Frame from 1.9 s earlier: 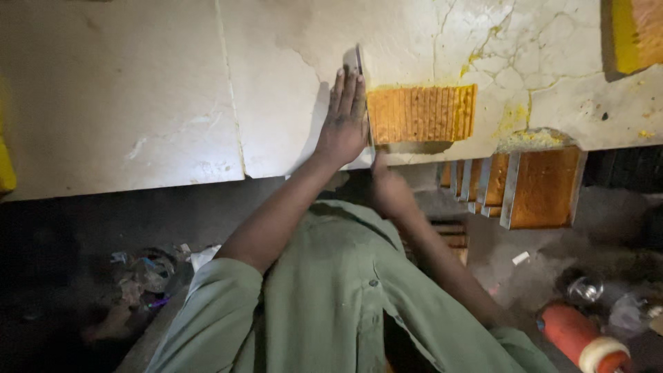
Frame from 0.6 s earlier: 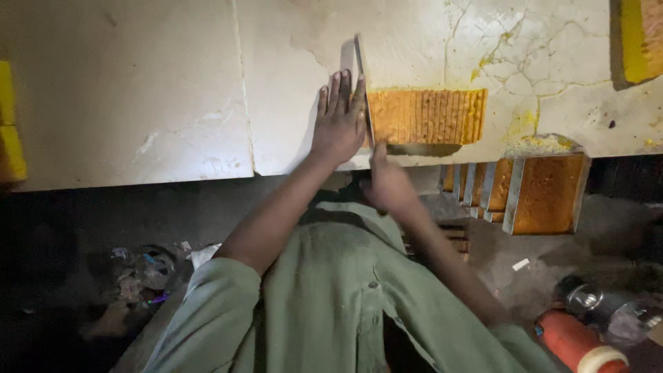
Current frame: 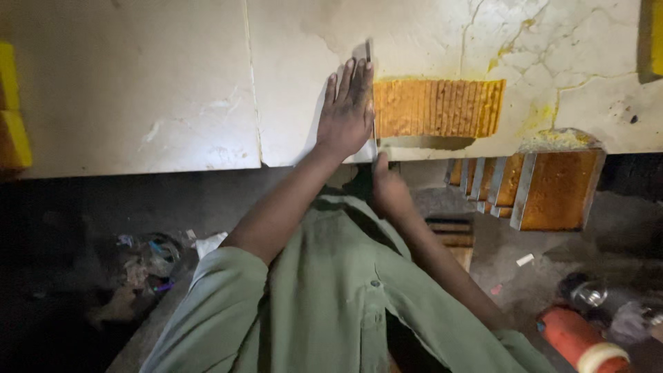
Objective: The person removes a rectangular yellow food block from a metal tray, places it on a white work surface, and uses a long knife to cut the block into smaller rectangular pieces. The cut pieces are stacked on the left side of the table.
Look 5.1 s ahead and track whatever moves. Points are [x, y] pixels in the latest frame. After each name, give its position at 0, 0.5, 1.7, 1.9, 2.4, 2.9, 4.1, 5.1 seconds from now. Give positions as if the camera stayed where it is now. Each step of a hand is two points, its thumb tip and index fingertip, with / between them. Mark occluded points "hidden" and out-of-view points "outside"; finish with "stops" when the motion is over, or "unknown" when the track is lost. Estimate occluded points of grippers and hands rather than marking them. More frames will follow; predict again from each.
long knife: [373, 112] [371, 78] [447, 103] [510, 100] [474, 16] outside [643, 104] outside
yellow cake block with browned top: [427, 108] [427, 105] [418, 102] [417, 103] [412, 101] [107, 21] outside outside
yellow cake block with browned top: [657, 39] [657, 39] [657, 39] [657, 39] [657, 39] [657, 39] [657, 39] [659, 23]
thin yellow cake trimming: hidden hidden [345, 100] [327, 100] hidden hidden hidden hidden
left hand: [370, 105]/[365, 64] [362, 104]/[353, 66] [348, 103]/[335, 83] [332, 87]/[322, 68] [374, 155]/[364, 104] [179, 91]/[82, 59] [437, 169]/[433, 129] outside
right hand: [374, 186]/[385, 157] [361, 164]/[379, 129] [418, 179]/[439, 157] [471, 175]/[490, 156] [468, 103]/[478, 91] [221, 52]/[221, 34] [583, 171]/[589, 166] outside

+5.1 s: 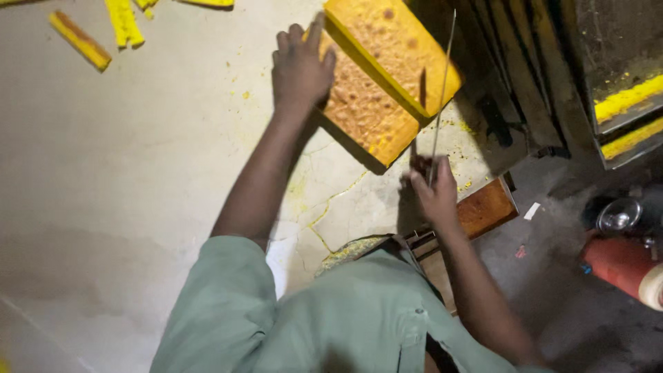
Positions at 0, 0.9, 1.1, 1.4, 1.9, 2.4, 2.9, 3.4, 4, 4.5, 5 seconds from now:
long knife: [442, 98] [303, 239] [299, 244] [276, 247] [288, 301] [289, 245] [265, 247] [288, 287] [292, 298] [237, 265] [243, 244]
yellow cake block with browned top: [357, 109] [226, 289] [225, 293] [214, 301] [219, 305] [212, 304] [214, 304] [218, 300] stops
left hand: [333, 49]/[316, 11] [286, 286]/[252, 247] [280, 294]/[252, 254] [270, 291]/[237, 263] [265, 280]/[240, 257] [278, 288]/[272, 269] [252, 278]/[230, 256] [258, 274]/[233, 254] [254, 277]/[231, 255] [248, 280]/[223, 261] [248, 281]/[220, 260]
right hand: [415, 172]/[425, 162] [332, 283]/[333, 264] [333, 295]/[331, 277] [307, 289]/[308, 273] [317, 350]/[313, 327] [318, 305]/[321, 291] [310, 297]/[307, 278] [318, 333]/[313, 307] [318, 350]/[314, 322] [282, 327]/[279, 293] [285, 297]/[280, 269]

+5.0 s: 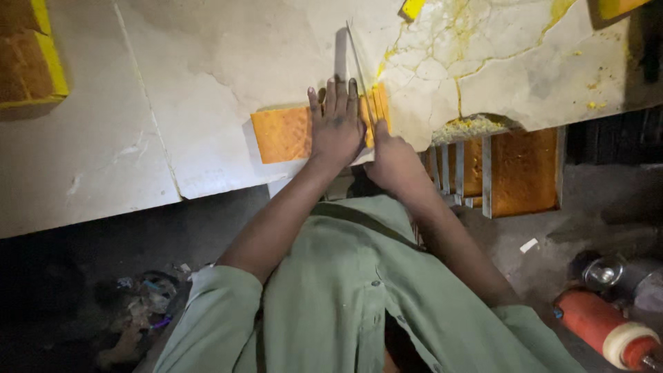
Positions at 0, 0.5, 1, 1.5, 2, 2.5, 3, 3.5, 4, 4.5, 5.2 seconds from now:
long knife: [364, 88] [366, 129] [380, 162] [355, 105] [345, 80] [351, 106] [358, 144] [362, 161] [331, 98] [328, 82] [315, 79]
left hand: [361, 119]/[351, 81] [361, 121]/[348, 85] [356, 119]/[346, 87] [351, 120]/[341, 85] [349, 115]/[336, 80] [347, 120]/[331, 85] [342, 120]/[329, 86] [338, 123]/[326, 88] [334, 119]/[320, 86] [330, 117]/[315, 80] [323, 121]/[309, 85]
right hand: [373, 164]/[382, 132] [373, 202]/[385, 172] [387, 223]/[392, 191] [363, 188]/[376, 146] [355, 158]/[365, 131] [368, 183]/[374, 148] [373, 211]/[378, 181] [364, 224]/[376, 178] [346, 172]/[350, 148] [341, 163]/[346, 131] [330, 164]/[341, 129]

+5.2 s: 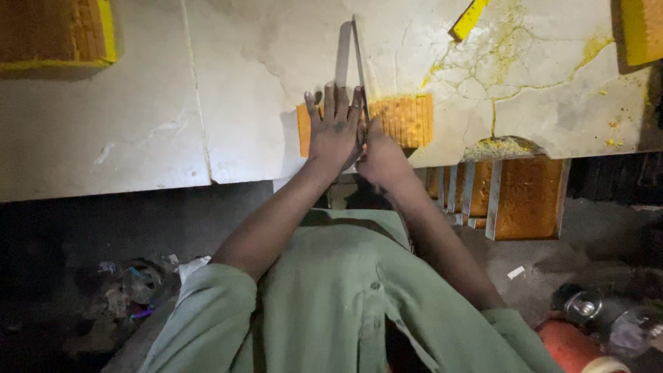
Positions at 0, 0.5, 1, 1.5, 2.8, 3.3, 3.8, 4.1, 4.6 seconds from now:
long knife: [363, 83] [363, 102] [361, 133] [367, 166] [357, 164] [341, 114] [335, 90] [354, 170] [333, 126]
left hand: [362, 124]/[354, 88] [359, 127]/[351, 88] [357, 128]/[348, 92] [352, 128]/[344, 92] [341, 125]/[333, 90] [339, 126]/[329, 90] [334, 129]/[326, 90] [334, 128]/[327, 93] [328, 126]/[321, 90]
right hand: [365, 167]/[379, 134] [366, 179]/[378, 145] [363, 207]/[378, 172] [361, 227]/[375, 190] [365, 230]/[370, 196] [350, 193]/[360, 156] [344, 171]/[349, 139] [352, 227]/[363, 204] [342, 195]/[349, 175]

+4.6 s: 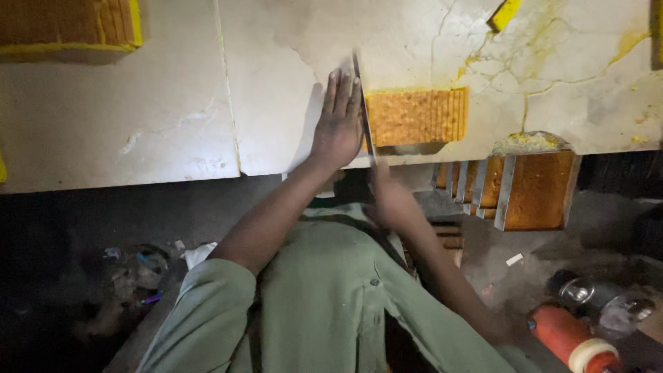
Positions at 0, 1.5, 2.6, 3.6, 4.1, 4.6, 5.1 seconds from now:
long knife: [366, 116] [367, 158] [351, 73] [334, 98] [469, 126] [447, 77] [425, 27]
yellow cake block with browned top: [400, 117] [404, 118] [402, 110] [379, 110] [323, 75] [323, 75] [370, 110]
left hand: [359, 116]/[355, 79] [351, 117]/[344, 80] [335, 113]/[323, 77] [328, 124]/[308, 90] [338, 73]/[341, 39] unknown
right hand: [372, 188]/[379, 167] [364, 230]/[376, 197] [343, 161]/[359, 137] [330, 178]/[335, 166] [412, 194]/[438, 177] [472, 160]/[483, 140] [436, 108]/[437, 98]

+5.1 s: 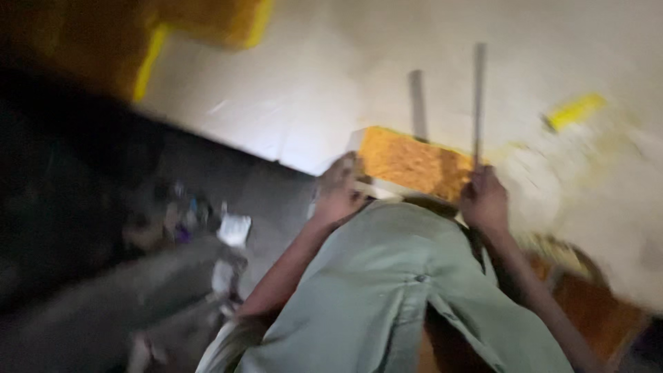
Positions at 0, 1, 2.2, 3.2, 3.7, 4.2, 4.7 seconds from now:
long knife: [479, 112] [310, 59] [551, 252] outside [523, 225] [457, 196] [459, 213]
yellow cake block with browned top: [414, 166] [229, 83] hidden hidden [220, 67] stops
yellow cake block with golden top: outside outside outside outside [426, 170] [409, 173] [404, 174]
left hand: [361, 195]/[352, 157] [202, 71]/[158, 50] [550, 169]/[573, 140] [644, 180]/outside [448, 205]/[480, 153] [449, 203]/[470, 159] [458, 198]/[469, 166]
right hand: [465, 184]/[470, 176] [318, 97]/[325, 88] [531, 318]/[548, 319] [639, 319]/[650, 324] [503, 273]/[518, 256] [437, 254]/[455, 239] [442, 267]/[452, 258]

